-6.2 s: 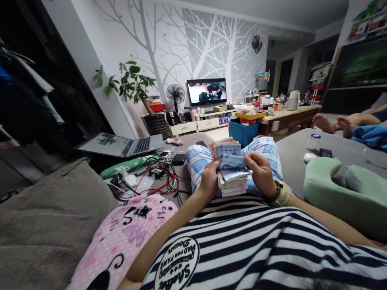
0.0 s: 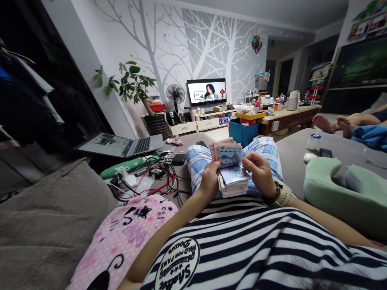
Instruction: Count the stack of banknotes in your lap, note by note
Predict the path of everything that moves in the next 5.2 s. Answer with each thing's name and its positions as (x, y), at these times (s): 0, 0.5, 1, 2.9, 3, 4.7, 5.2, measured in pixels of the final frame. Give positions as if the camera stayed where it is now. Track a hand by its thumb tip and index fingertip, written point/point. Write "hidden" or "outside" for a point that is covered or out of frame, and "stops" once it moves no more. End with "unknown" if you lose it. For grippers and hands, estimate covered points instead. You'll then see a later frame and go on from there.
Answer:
stack of banknotes: (230, 168) (231, 169) (230, 168) (230, 168) (230, 169) (221, 164) (225, 166)
right hand: (242, 158)/(245, 167) (243, 154)/(247, 165) (243, 157)/(246, 168) (243, 157)/(246, 169) (245, 156)/(245, 169) (232, 153)/(237, 162) (237, 162)/(238, 168)

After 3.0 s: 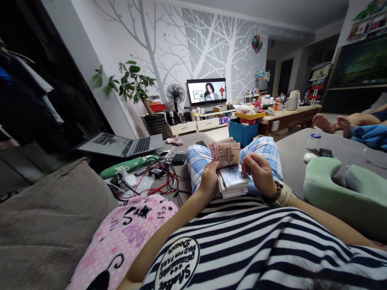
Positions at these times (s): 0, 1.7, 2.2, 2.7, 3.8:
stack of banknotes: (230, 168) (221, 164) (225, 166) (222, 170) (216, 164)
right hand: (245, 156)/(245, 169) (232, 153)/(237, 162) (237, 161)/(238, 168) (232, 170)/(232, 173) (225, 161)/(224, 167)

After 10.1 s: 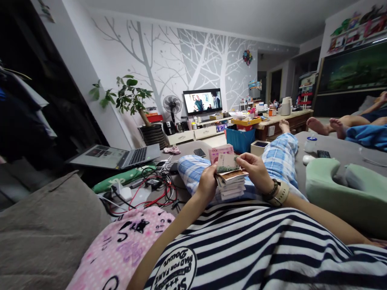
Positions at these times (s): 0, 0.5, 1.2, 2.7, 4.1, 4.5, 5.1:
right hand: (235, 159)/(237, 164) (236, 158)/(238, 164) (238, 158)/(239, 163) stops

